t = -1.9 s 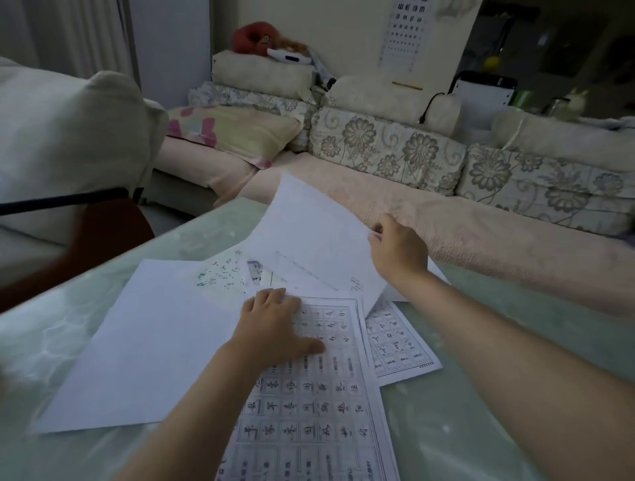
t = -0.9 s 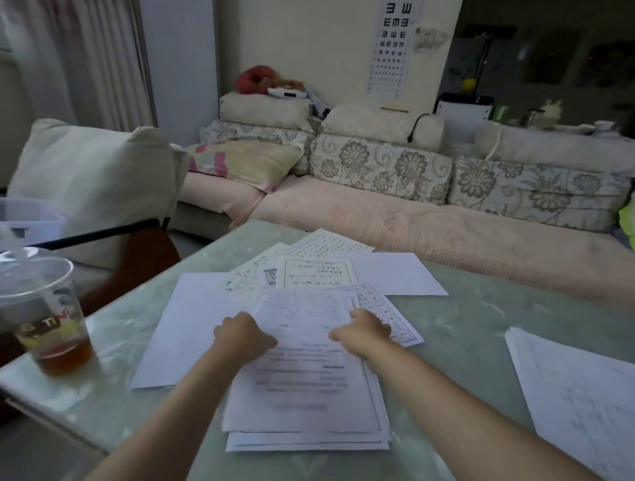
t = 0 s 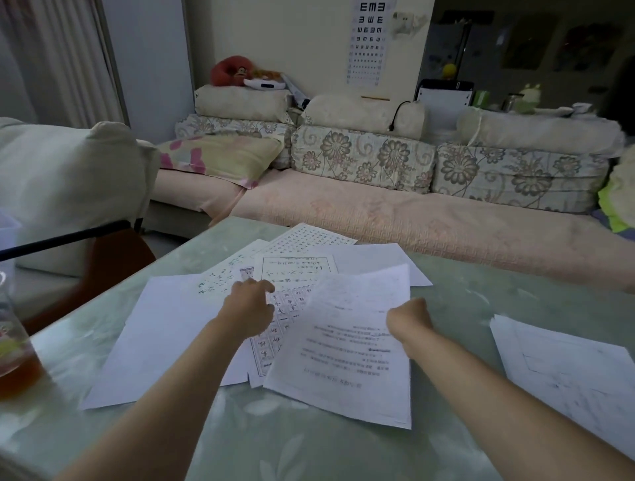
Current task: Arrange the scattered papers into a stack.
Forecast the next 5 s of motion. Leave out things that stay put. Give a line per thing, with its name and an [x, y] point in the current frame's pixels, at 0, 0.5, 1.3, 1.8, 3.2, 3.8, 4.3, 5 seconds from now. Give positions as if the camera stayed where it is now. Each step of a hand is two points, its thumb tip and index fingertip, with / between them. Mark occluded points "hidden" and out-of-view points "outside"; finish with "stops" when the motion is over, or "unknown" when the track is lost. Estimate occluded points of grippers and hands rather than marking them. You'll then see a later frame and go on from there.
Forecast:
printed text sheet: [349, 342] [354, 340] [312, 316] [282, 306] [435, 316] [454, 299] outside outside
character grid practice sheets: [361, 427] [415, 392] hidden hidden hidden hidden hidden hidden
red-marked character grid sheet: [281, 322] [277, 335] hidden hidden hidden hidden hidden hidden
bordered handwriting sheet: [294, 269] [294, 269] [294, 269] [337, 290] hidden hidden hidden hidden
left hand: [271, 302]/[270, 284] [298, 313]/[269, 289] [289, 298]/[279, 302] [257, 309]/[231, 296] [367, 246]/[359, 228] [370, 287]/[370, 261] [504, 352]/[507, 359] [536, 376]/[503, 368]
right hand: [396, 315]/[407, 308] [396, 316]/[406, 305] [353, 298]/[349, 291] [317, 294]/[339, 286] [455, 288]/[464, 259] [475, 318]/[468, 289] outside outside

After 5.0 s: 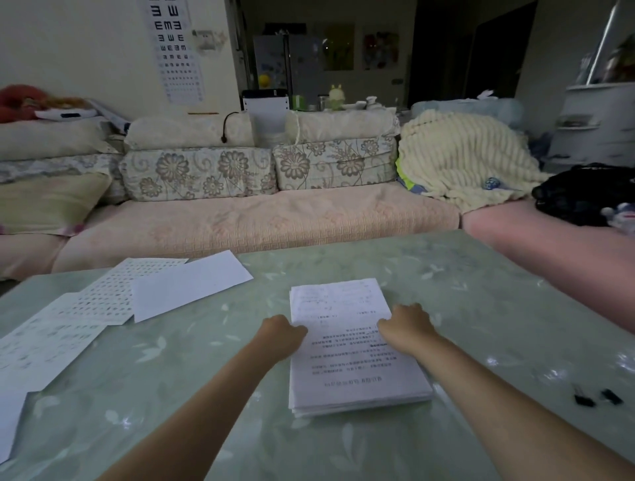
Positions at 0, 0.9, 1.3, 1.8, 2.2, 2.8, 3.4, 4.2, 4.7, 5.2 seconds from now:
printed text sheet: [347, 339] [288, 310] stops
blank white sheet: [189, 284] [183, 281] [180, 285] [95, 325] [97, 332] [78, 359] [8, 410] outside [63, 315] [137, 315]
cream sheet with rows of characters: [119, 290] [119, 290] [97, 294] [96, 288] [95, 289] [75, 292] outside outside [58, 196] [135, 230]
cream sheet with green writing: [42, 342] [42, 342] [29, 362] [97, 405] [122, 402] [127, 435] outside outside [115, 422] hidden
large blank white sheet: [10, 417] [10, 417] [10, 417] [10, 417] [10, 417] [10, 417] outside hidden hidden [160, 215]
left hand: [299, 326]/[286, 329] [133, 317]/[130, 297] [115, 322]/[99, 310] outside/[2, 356] [19, 357]/[1, 364] [33, 364]/[31, 355] outside outside [2, 329]/outside [69, 269]/[50, 260]
right hand: [385, 322]/[391, 323] [130, 322]/[160, 289] [140, 312]/[156, 298] [139, 334]/[94, 348] [85, 346]/[105, 325] [109, 347]/[106, 325] [50, 379]/[79, 364] [39, 384]/[54, 373] [125, 298]/[120, 292] [183, 262]/[182, 246]

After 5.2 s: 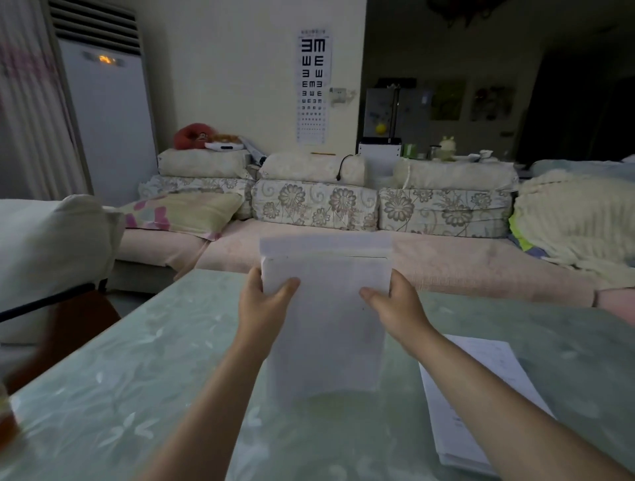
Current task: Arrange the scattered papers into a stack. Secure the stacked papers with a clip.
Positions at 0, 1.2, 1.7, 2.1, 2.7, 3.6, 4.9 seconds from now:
blank white sheet: [325, 325] [472, 375] [487, 402] [431, 409] [421, 414] stops
stack of white papers: [481, 397] [481, 397] [481, 397] [438, 411] [422, 415] stops
black binder clip: hidden outside outside outside outside outside [420, 362]
black binder clip: hidden hidden outside outside outside outside [410, 398]
left hand: [295, 279]/[284, 270] [411, 354]/[417, 359] [440, 380]/[433, 382] [388, 383]/[373, 381] [563, 390]/[550, 374] outside [423, 357]/[424, 357]
right hand: [364, 290]/[363, 276] [515, 366]/[505, 362] [520, 388]/[525, 395] [473, 401]/[467, 399] [623, 426]/[598, 415] outside [423, 362]/[416, 361]

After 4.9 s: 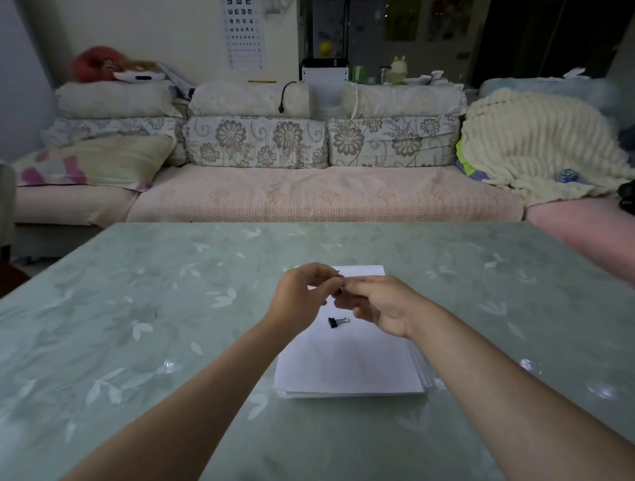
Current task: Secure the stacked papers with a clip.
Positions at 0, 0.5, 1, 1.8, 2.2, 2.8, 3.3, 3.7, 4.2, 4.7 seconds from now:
black binder clip: [337, 287] [332, 288] [330, 286] [332, 287] [326, 275] [321, 278] [322, 283] [257, 298] hidden hidden
black binder clip: [334, 322] [334, 322] [334, 322] [334, 322] [334, 322] [334, 322] [334, 322] [323, 329] [305, 287] [322, 271]
left hand: [339, 281]/[340, 281] [331, 288]/[336, 290] [329, 287]/[335, 290] [328, 287]/[334, 289] [317, 265]/[321, 264] [315, 272]/[325, 280] [321, 276]/[327, 281] [262, 297]/[264, 295] [311, 294]/[314, 286] [322, 272]/[325, 267]
right hand: [341, 286]/[334, 286] [340, 287]/[337, 293] [339, 284]/[333, 293] [342, 290]/[338, 298] [336, 280]/[331, 288] [336, 280]/[330, 288] [329, 282]/[324, 287] [329, 329]/[332, 330] [315, 284]/[314, 286] [330, 272]/[321, 274]

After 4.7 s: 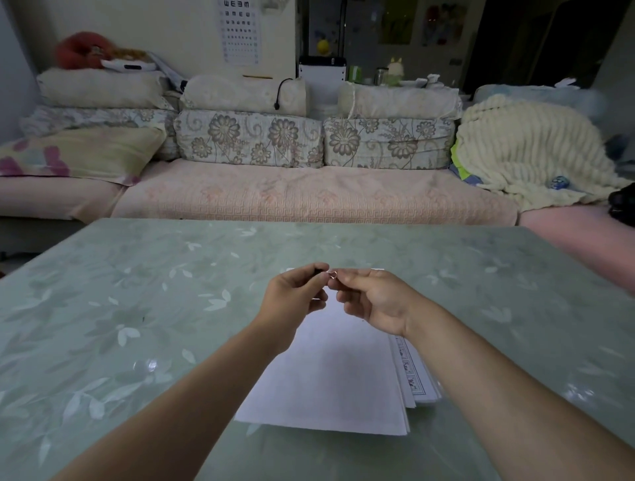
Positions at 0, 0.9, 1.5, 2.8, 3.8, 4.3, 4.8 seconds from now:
blank white sheet: [329, 352] [329, 352] [329, 352] [329, 352] [348, 347] stops
stack of white papers: [337, 352] [337, 352] [337, 352] [337, 352] [349, 347] stops
black binder clip: [328, 275] [317, 286] [320, 277] hidden [258, 320] stops
left hand: [328, 276]/[330, 271] [327, 289]/[325, 270] [306, 266]/[328, 276] [255, 288]/[256, 283] [320, 333]/[296, 329] [318, 331]/[293, 329] [318, 333]/[291, 331]
right hand: [335, 276]/[326, 278] [334, 296]/[328, 305] [328, 284]/[323, 290] [310, 303]/[321, 282] [388, 321]/[386, 319] [390, 319]/[394, 317] [386, 328]/[386, 320]

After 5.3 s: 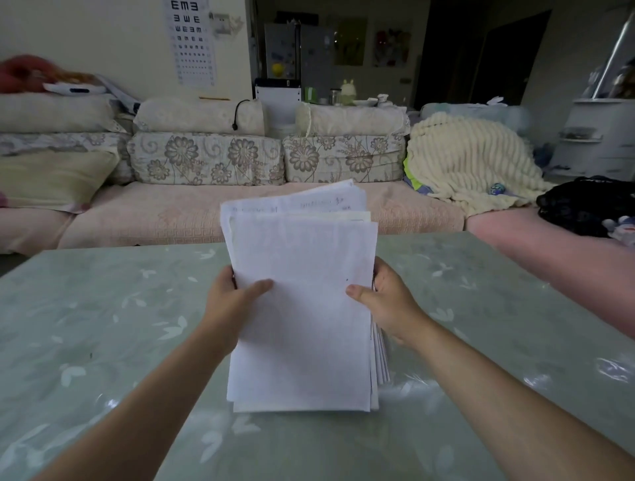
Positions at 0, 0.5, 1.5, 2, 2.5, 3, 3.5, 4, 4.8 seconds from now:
blank white sheet: [303, 312] [326, 295] [334, 297] [318, 311] [339, 291] [332, 307] [333, 313] [311, 309] [328, 314]
stack of white papers: [305, 303] [325, 287] [332, 291] [316, 304] [338, 288] [331, 305] [332, 310] [308, 307] [327, 310]
left hand: [274, 282]/[258, 269] [291, 273]/[274, 252] [297, 256]/[292, 230] [326, 251]/[319, 230] [268, 245]/[255, 238] [249, 249]/[249, 259] [249, 249]/[248, 240] [405, 273]/[406, 234] [258, 290]/[255, 269]
right hand: [348, 289]/[348, 263] [363, 280]/[372, 261] [378, 239]/[412, 174] [363, 244]/[381, 235] [403, 263]/[406, 251] [394, 291]/[390, 272] [400, 295]/[391, 278] [393, 283]/[394, 265] [400, 290]/[390, 272]

